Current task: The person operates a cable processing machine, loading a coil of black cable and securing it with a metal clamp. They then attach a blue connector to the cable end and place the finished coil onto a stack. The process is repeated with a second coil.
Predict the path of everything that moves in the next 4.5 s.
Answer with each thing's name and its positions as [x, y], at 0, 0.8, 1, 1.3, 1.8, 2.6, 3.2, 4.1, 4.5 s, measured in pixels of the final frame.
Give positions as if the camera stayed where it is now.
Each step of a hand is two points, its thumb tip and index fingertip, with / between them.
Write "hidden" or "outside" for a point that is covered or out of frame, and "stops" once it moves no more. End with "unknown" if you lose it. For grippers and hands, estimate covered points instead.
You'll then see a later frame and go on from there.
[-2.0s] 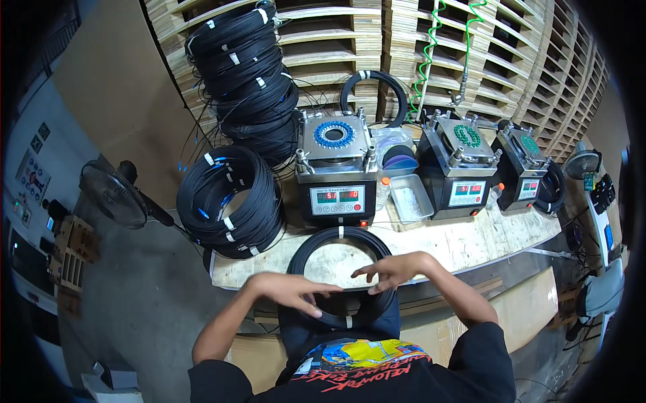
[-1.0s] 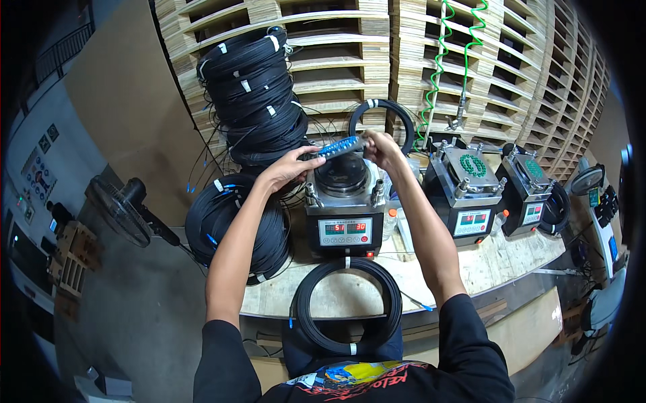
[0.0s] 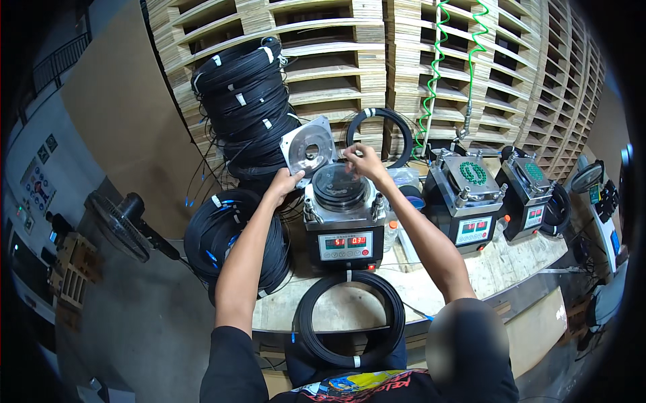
metal spray gun on green coiled hose: [463, 129] [463, 129] [463, 129] [462, 125] [446, 127] [373, 160] [349, 173] [346, 169] [344, 152]
left hand: [302, 174]/[304, 174] [297, 180]/[292, 162] [291, 184]/[288, 164] [296, 185]/[294, 163] [298, 180]/[297, 160] [303, 177]/[299, 161] [303, 178]/[295, 165] [304, 180]/[302, 172] [305, 181]/[303, 166]
right hand: [347, 154]/[345, 155] [472, 129]/[471, 122] [455, 122]/[460, 112] [449, 117]/[457, 114] [429, 117]/[432, 111] [381, 149]/[387, 136] [363, 161]/[369, 147] [352, 158]/[356, 143] [358, 137]/[363, 127]

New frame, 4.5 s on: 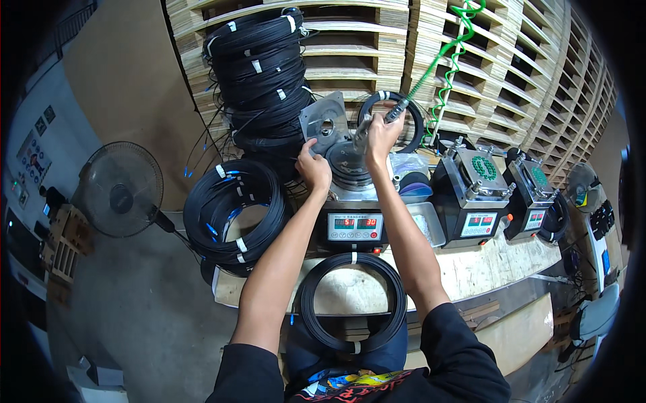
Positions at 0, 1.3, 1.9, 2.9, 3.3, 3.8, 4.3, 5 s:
metal spray gun on green coiled hose: [376, 127] [436, 166] [410, 139] [413, 145] [442, 168] [463, 165] [486, 130] [489, 136]
left hand: [315, 157]/[314, 141] [339, 175]/[348, 162] [343, 149]/[349, 135] [353, 168]/[363, 155] [358, 183]/[360, 158] [356, 176]/[358, 147] [354, 175]/[364, 145] [342, 160]/[353, 141]
right hand: [377, 117]/[383, 107] [428, 156]/[432, 144] [403, 130]/[408, 120] [413, 136]/[420, 128] [438, 157]/[442, 149] [458, 156]/[461, 147] [477, 118]/[478, 121] [481, 125]/[483, 115]

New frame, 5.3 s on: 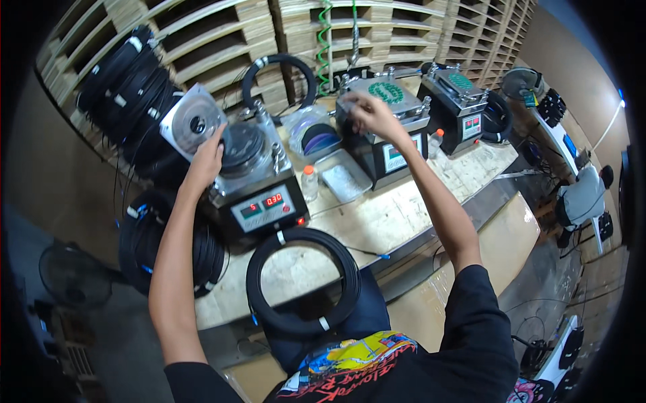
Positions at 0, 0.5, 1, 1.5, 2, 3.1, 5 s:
small clear bottle with orange cap: [310, 181] [311, 179] [300, 120] [244, 135] [217, 137] [213, 129] [322, 171]
left hand: [219, 147]/[222, 125] [192, 158]/[187, 144] [200, 156]/[194, 141] [202, 156]/[193, 140] [203, 156]/[190, 140] [201, 158]/[188, 141] [198, 149]/[197, 150]
right hand: [353, 111]/[343, 102] [309, 189]/[319, 172] [305, 134]/[309, 114] [264, 118]/[246, 115] [227, 125]/[214, 125] [219, 119]/[206, 121] [325, 179]/[317, 153]

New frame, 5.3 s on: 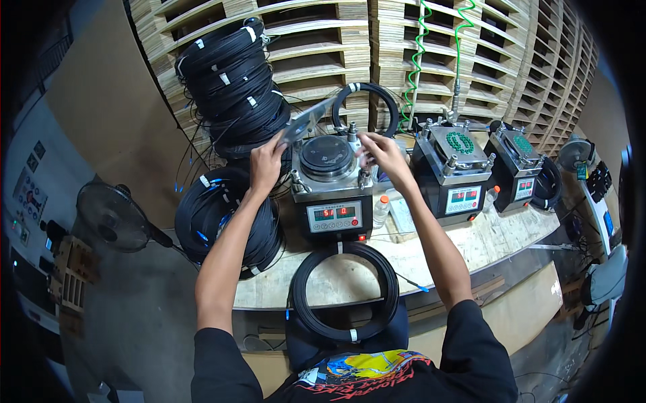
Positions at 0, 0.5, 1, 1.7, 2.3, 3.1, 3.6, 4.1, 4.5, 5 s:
square metal fixture plate with blue ring: [306, 121] [322, 122] [327, 141] [329, 152] stops
black cable end with blue connector: [288, 314] [288, 314] [288, 314] [288, 314] [288, 314] [288, 314] [288, 314] [288, 313] [256, 276] [306, 249]
black cable end with blue connector: [424, 289] [424, 289] [424, 289] [424, 289] [424, 289] [424, 289] [424, 289] [424, 291] [423, 259] [385, 231]
left hand: [286, 143]/[287, 132] [304, 149]/[297, 115] [303, 154]/[295, 140] [305, 163]/[300, 153] [318, 184]/[298, 144] [315, 135]/[307, 118] [288, 190]/[291, 181] [287, 302]/[282, 288] [268, 286]/[266, 274] [310, 241]/[311, 235]
right hand: [367, 138]/[361, 140] [347, 118]/[353, 108] [351, 139]/[351, 135] [352, 149]/[358, 143] [357, 181]/[362, 144] [338, 133]/[339, 125] [386, 173]/[380, 160] [409, 280]/[408, 274] [420, 261]/[422, 256] [386, 225]/[382, 214]

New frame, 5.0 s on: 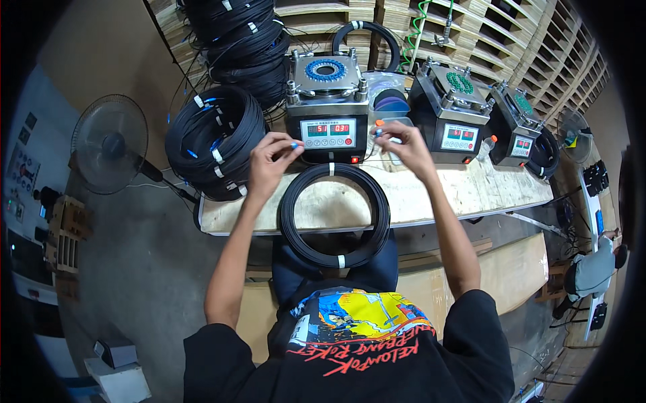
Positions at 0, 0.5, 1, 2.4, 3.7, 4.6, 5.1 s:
black cable end with blue connector: [296, 145] [341, 144] [340, 148] [337, 141] [335, 153] [336, 152] [340, 150]
black cable end with blue connector: [378, 133] [348, 141] [347, 141] [345, 136] [344, 148] stops
left hand: [300, 150]/[301, 144] [344, 157]/[339, 131] [339, 172]/[343, 138] [332, 155]/[337, 155] [331, 167]/[336, 164] [338, 165]/[344, 162] [345, 165]/[347, 157]
right hand: [379, 141]/[375, 131] [347, 155]/[341, 150] [344, 162]/[337, 159] [398, 143]/[394, 136] [405, 152]/[403, 149] [409, 142]/[408, 140] [391, 139]/[388, 138]

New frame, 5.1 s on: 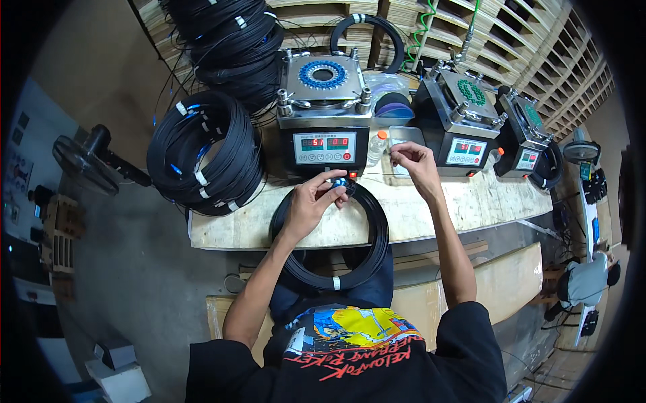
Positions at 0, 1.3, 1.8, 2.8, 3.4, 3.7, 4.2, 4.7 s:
black cable end with blue connector: [339, 181] [345, 184] [344, 189] [347, 188] [343, 187] [343, 187] [340, 181] [337, 255]
black cable end with blue connector: [343, 181] [349, 184] [350, 187] [350, 187] [347, 186] [347, 186] [344, 179] [341, 257]
left hand: [343, 189]/[346, 178] [349, 190]/[351, 190] [348, 195]/[348, 198] [353, 193]/[352, 198] [344, 191]/[348, 197] [345, 191]/[349, 197] [343, 186]/[349, 189] [335, 259]/[344, 251]
right hand: [395, 155]/[391, 153] [360, 184]/[353, 176] [362, 178]/[357, 172] [356, 185]/[350, 175] [352, 193]/[343, 178] [353, 194]/[343, 179] [352, 188]/[341, 171] [353, 213]/[354, 208]

